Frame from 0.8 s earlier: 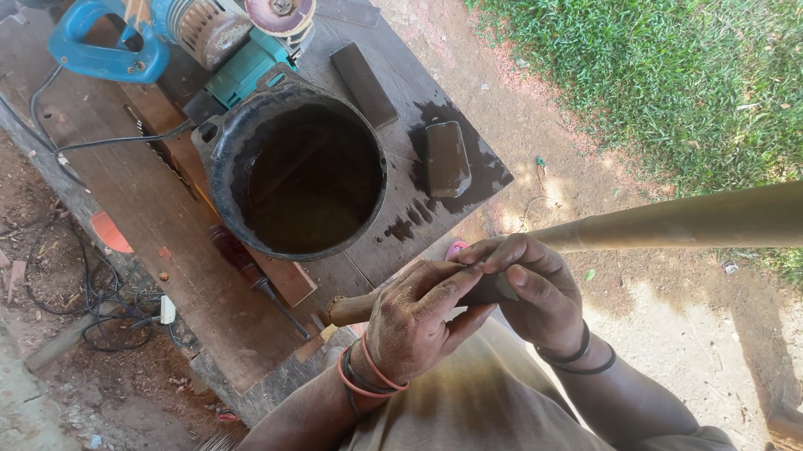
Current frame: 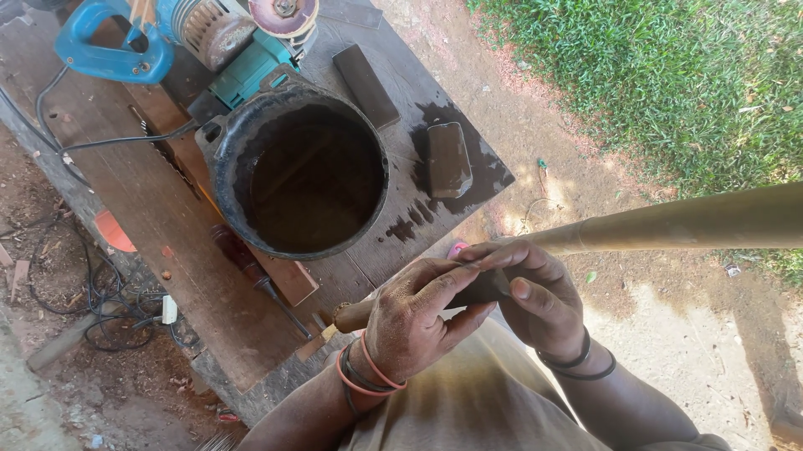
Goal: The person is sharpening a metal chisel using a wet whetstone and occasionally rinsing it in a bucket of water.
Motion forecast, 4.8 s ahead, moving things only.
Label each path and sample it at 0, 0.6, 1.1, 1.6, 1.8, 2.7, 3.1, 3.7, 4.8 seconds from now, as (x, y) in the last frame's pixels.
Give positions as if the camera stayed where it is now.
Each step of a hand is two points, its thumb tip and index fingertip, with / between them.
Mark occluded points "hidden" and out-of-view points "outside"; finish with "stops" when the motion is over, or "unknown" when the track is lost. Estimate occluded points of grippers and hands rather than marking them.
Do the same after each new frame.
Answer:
metal chisel with wooden handle: (459, 293) (457, 296) (456, 278) (520, 216) (517, 218) (504, 205) (498, 188) (507, 215) (524, 199)
left hand: (493, 308)/(478, 263) (489, 311)/(477, 267) (460, 269)/(460, 228) (301, 200)/(298, 191) (297, 207)/(298, 200) (484, 212)/(468, 176) (477, 200)/(463, 152) (472, 235)/(474, 195) (470, 198)/(475, 152)
right hand: (520, 288)/(491, 266) (517, 291)/(489, 268) (446, 306)/(434, 259) (520, 241)/(521, 195) (517, 244)/(511, 203) (503, 222)/(493, 188) (495, 201)/(487, 169) (510, 235)/(495, 201) (513, 188)/(497, 174)

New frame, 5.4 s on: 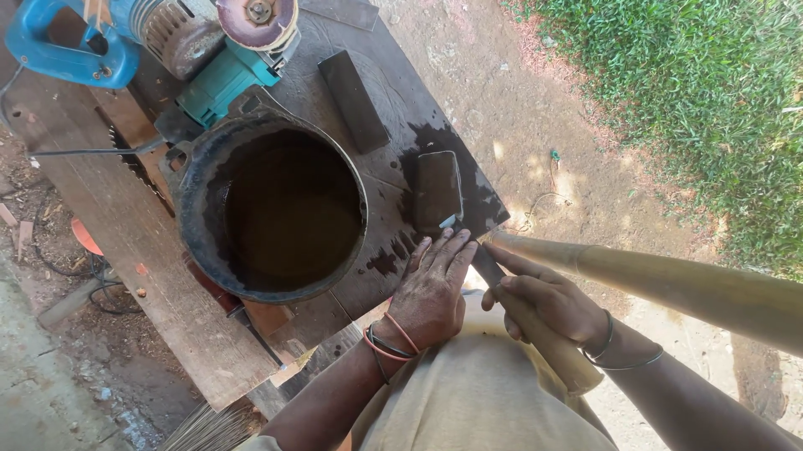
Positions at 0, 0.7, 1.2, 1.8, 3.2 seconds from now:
metal chisel with wooden handle: (508, 293) (503, 260) (495, 227) (504, 272) (494, 246)
left hand: (455, 291)/(468, 240) (449, 256)/(463, 208) (451, 227)/(459, 177) (452, 269)/(464, 221) (451, 264)/(462, 220)
right hand: (512, 280)/(488, 249) (504, 240)/(480, 214) (495, 209)/(470, 184) (505, 253)/(481, 226) (505, 269)/(483, 228)

